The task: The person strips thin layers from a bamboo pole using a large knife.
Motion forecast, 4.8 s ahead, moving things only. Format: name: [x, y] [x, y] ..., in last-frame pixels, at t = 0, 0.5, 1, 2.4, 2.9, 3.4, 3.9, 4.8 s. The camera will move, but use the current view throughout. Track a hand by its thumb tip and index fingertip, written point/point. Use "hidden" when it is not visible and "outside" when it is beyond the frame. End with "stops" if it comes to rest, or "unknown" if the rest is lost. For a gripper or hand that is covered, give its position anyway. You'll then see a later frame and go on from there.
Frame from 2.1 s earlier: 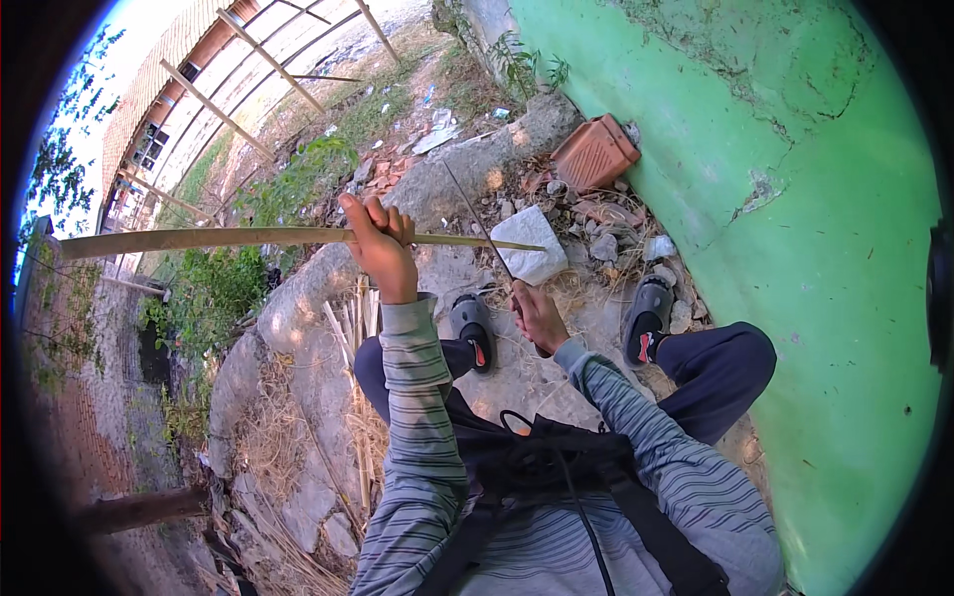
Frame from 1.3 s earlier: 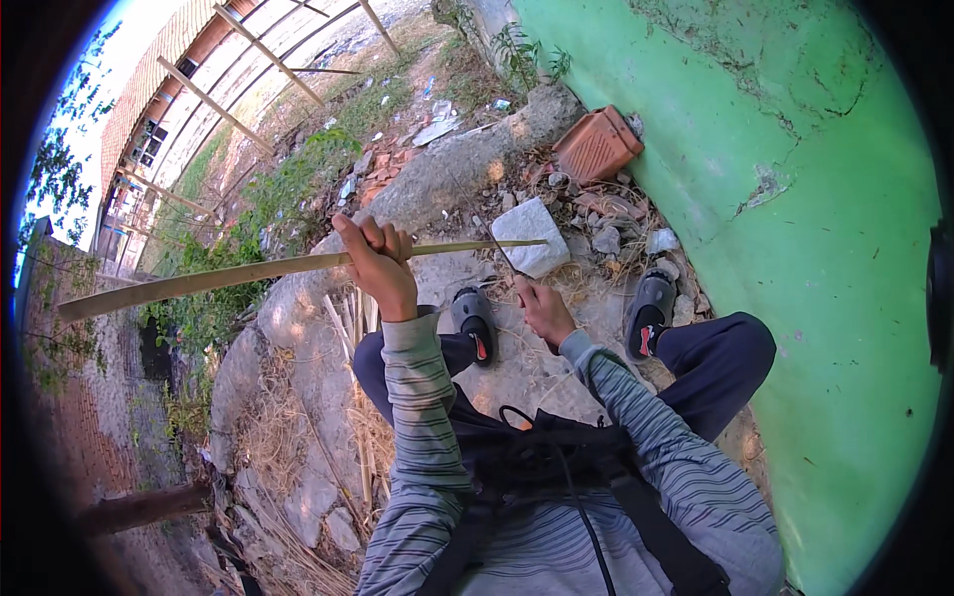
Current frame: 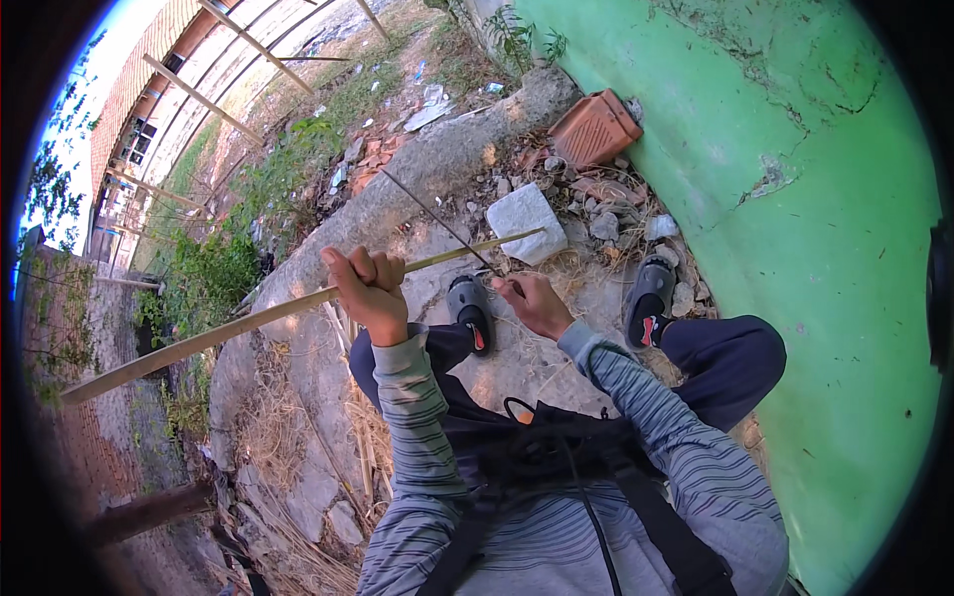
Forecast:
long thin bamboo strip: [304, 302] [311, 303] [316, 318] [320, 310] [318, 314] stops
large knife with dark handle: [447, 228] [441, 236] [447, 238] [528, 236] [523, 234] [535, 231] [535, 243] [573, 265]
left hand: [317, 255]/[356, 287] [296, 267]/[336, 297] [296, 288]/[333, 313] [299, 281]/[333, 305] [297, 283]/[331, 308] [295, 279]/[328, 303] [289, 287]/[322, 311] [296, 288]/[331, 309]
right hand: [500, 280]/[515, 297] [488, 297]/[502, 291] [497, 299]/[502, 291] [548, 277]/[555, 273] [552, 279]/[559, 276] [559, 279]/[567, 276] [561, 297]/[570, 287] [577, 303]/[587, 300]

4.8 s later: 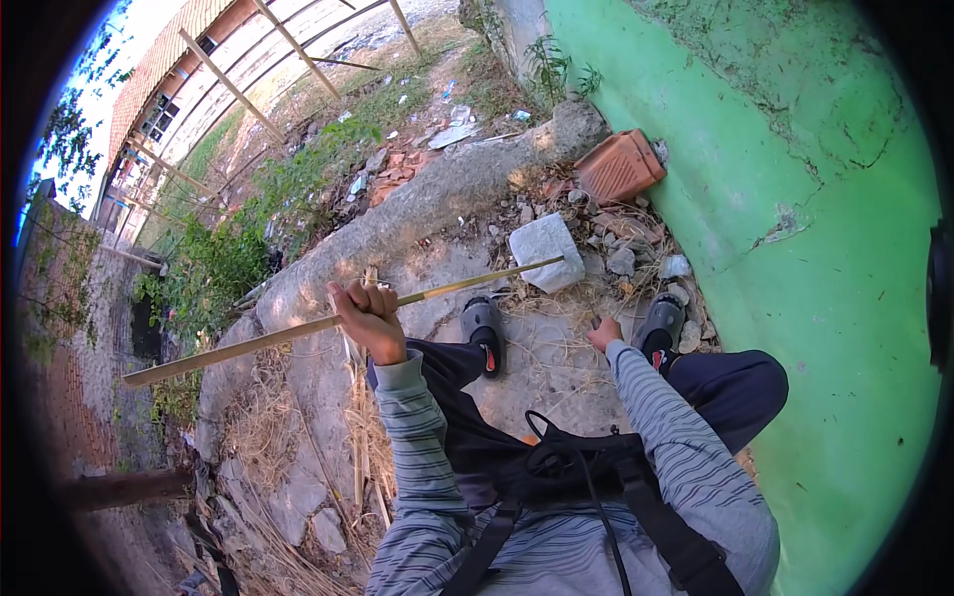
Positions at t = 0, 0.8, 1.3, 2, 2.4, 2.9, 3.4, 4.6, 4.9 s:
long thin bamboo strip: [337, 320] [341, 348] [350, 368] [354, 370] [351, 375] [357, 380] [366, 391] stops
large knife with dark handle: [583, 297] [465, 288] [466, 291] [450, 288] [439, 286] [449, 289] [441, 284] [520, 288] [469, 272]
left hand: [324, 291]/[357, 316] [351, 312]/[393, 326] [360, 322]/[397, 346] [362, 325]/[392, 351] [363, 326]/[392, 355] [366, 330]/[396, 358] [376, 342]/[399, 362] [381, 338]/[401, 363] [373, 340]/[398, 365]
right hand: [584, 333]/[593, 331] [525, 337]/[532, 351] [522, 335]/[533, 356] [507, 339]/[518, 351] [500, 337]/[512, 351] [505, 351]/[519, 347] [503, 358]/[512, 352] [527, 327]/[535, 326] [515, 340]/[526, 337]

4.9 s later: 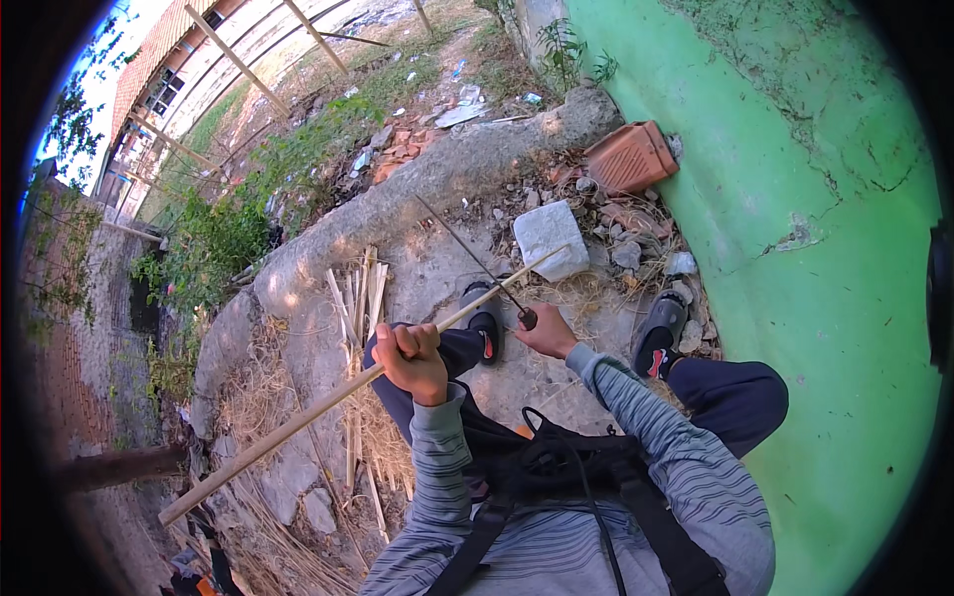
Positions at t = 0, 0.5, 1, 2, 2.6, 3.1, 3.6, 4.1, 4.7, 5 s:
long thin bamboo strip: [364, 378] [362, 377] [368, 369] [358, 359] [352, 343] [334, 265] [359, 355] [427, 425] [441, 428] [468, 424]
large knife with dark handle: [474, 258] [529, 278] [508, 257] [506, 260] [521, 257] [558, 258] [557, 277] [566, 287] [496, 329] [519, 319]
left hand: [370, 329]/[396, 356] [368, 328]/[394, 358] [371, 324]/[390, 351] [360, 316]/[386, 342] [356, 305]/[379, 331] [354, 225]/[372, 259] [393, 303]/[407, 333] [425, 412]/[432, 396] [429, 426]/[479, 446] [481, 390]/[479, 387]
right hand: [518, 330]/[528, 328] [532, 314]/[541, 313] [534, 324]/[543, 322] [534, 321]/[542, 319] [545, 313]/[552, 310] [564, 308]/[573, 307] [569, 339]/[579, 336] [570, 344]/[582, 351] [533, 376]/[545, 371] [543, 370]/[556, 368]

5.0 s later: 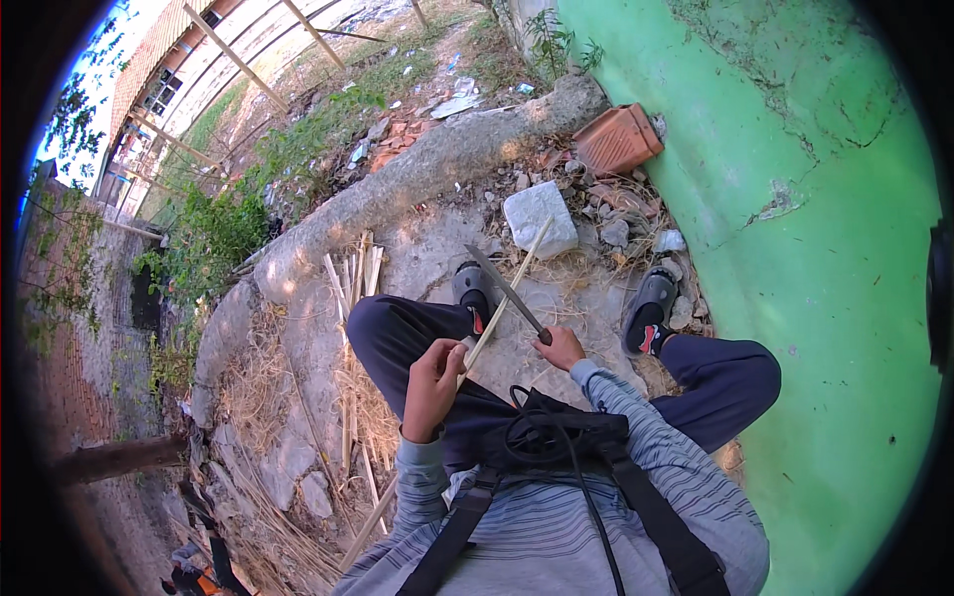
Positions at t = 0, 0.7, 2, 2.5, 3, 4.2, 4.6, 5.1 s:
long thin bamboo strip: [453, 384] [467, 368] [469, 385] [477, 389] [472, 383] [474, 379] [480, 379] [477, 393]
large knife with dark handle: [508, 292] [504, 292] [487, 311] [495, 299] [470, 311] [480, 279] [488, 268] [493, 276]
left hand: [464, 350]/[465, 349] [485, 350]/[482, 356] [483, 368]/[482, 378] [481, 382]/[477, 393] [473, 383]/[470, 393] [466, 392]/[466, 404] [471, 393]/[470, 407] [468, 411]/[468, 426]
right hand: [532, 342]/[545, 341] [526, 347]/[538, 346] [530, 357]/[534, 353] [538, 348]/[541, 345] [525, 355]/[530, 349] [534, 326]/[537, 322] [542, 314]/[547, 312] [543, 321]/[549, 319]

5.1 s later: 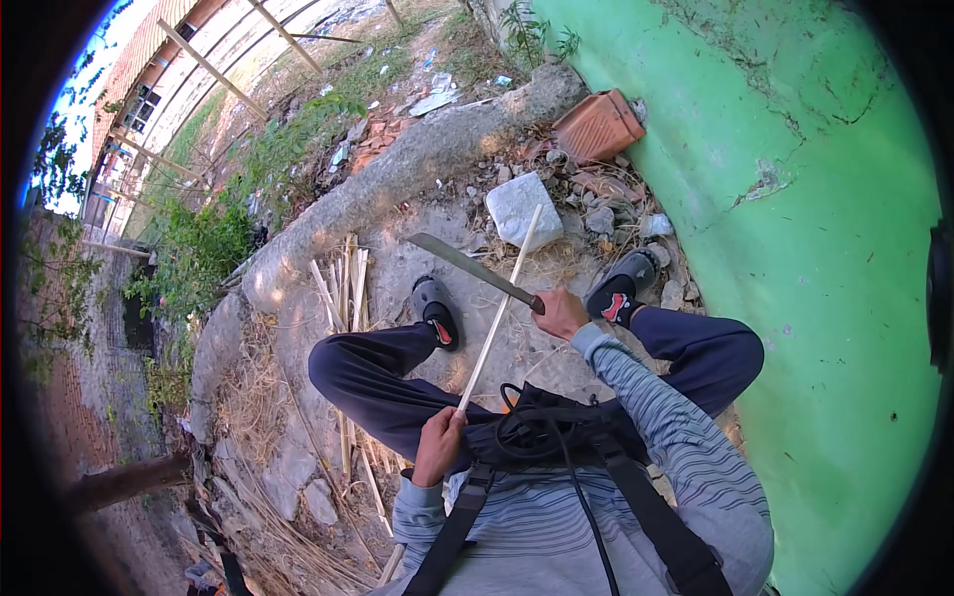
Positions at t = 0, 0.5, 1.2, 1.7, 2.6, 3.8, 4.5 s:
long thin bamboo strip: [468, 390] [465, 404] [455, 392] [455, 408] [421, 430] [520, 239] [509, 241]
large knife with dark handle: [477, 270] [469, 282] [483, 281] [517, 302] [527, 313] [574, 134] [587, 206]
left hand: [460, 409]/[462, 424] [459, 424]/[461, 439] [452, 410]/[456, 423] [476, 387]/[467, 398] [468, 391]/[453, 402] [465, 355]/[490, 363] [436, 382]/[457, 390]
right hand: [530, 312]/[536, 310] [529, 323]/[534, 319] [530, 330]/[539, 327] [548, 344]/[560, 339] [541, 342]/[555, 357] [582, 256]/[585, 259] [591, 324]/[593, 323]

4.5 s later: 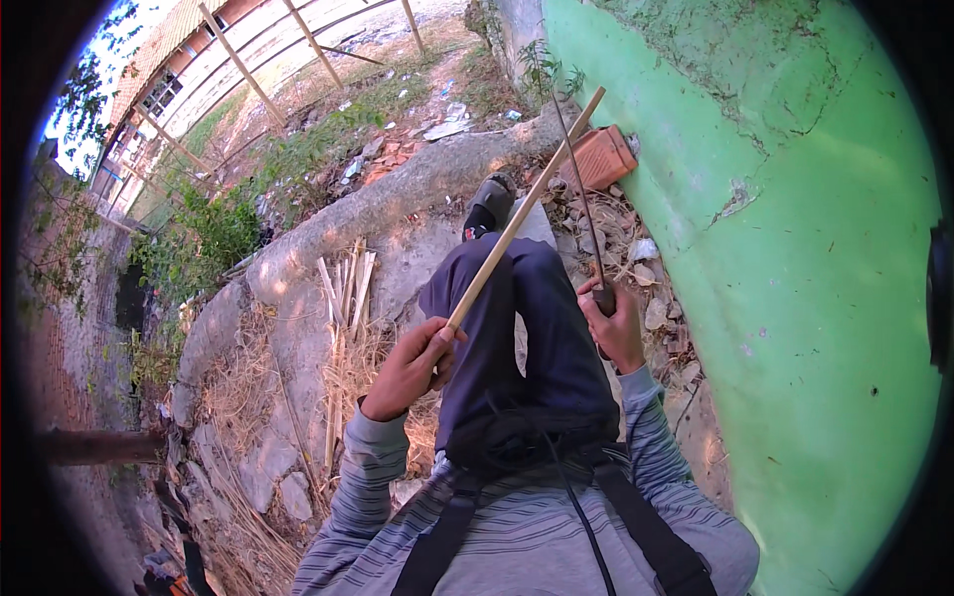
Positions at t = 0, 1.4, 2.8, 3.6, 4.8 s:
long thin bamboo strip: [522, 216] [562, 199] [545, 235] [545, 234] [434, 225]
large knife with dark handle: [583, 201] [486, 243] [513, 214] [520, 232] [420, 241]
left hand: [450, 328]/[465, 341] [511, 282]/[511, 307] [487, 324]/[482, 351] [486, 317]/[481, 339] [423, 336]/[432, 357]
right hand: [583, 299]/[585, 300] [552, 301]/[555, 280] [577, 258]/[585, 250] [580, 274]/[590, 263] [481, 240]/[506, 230]

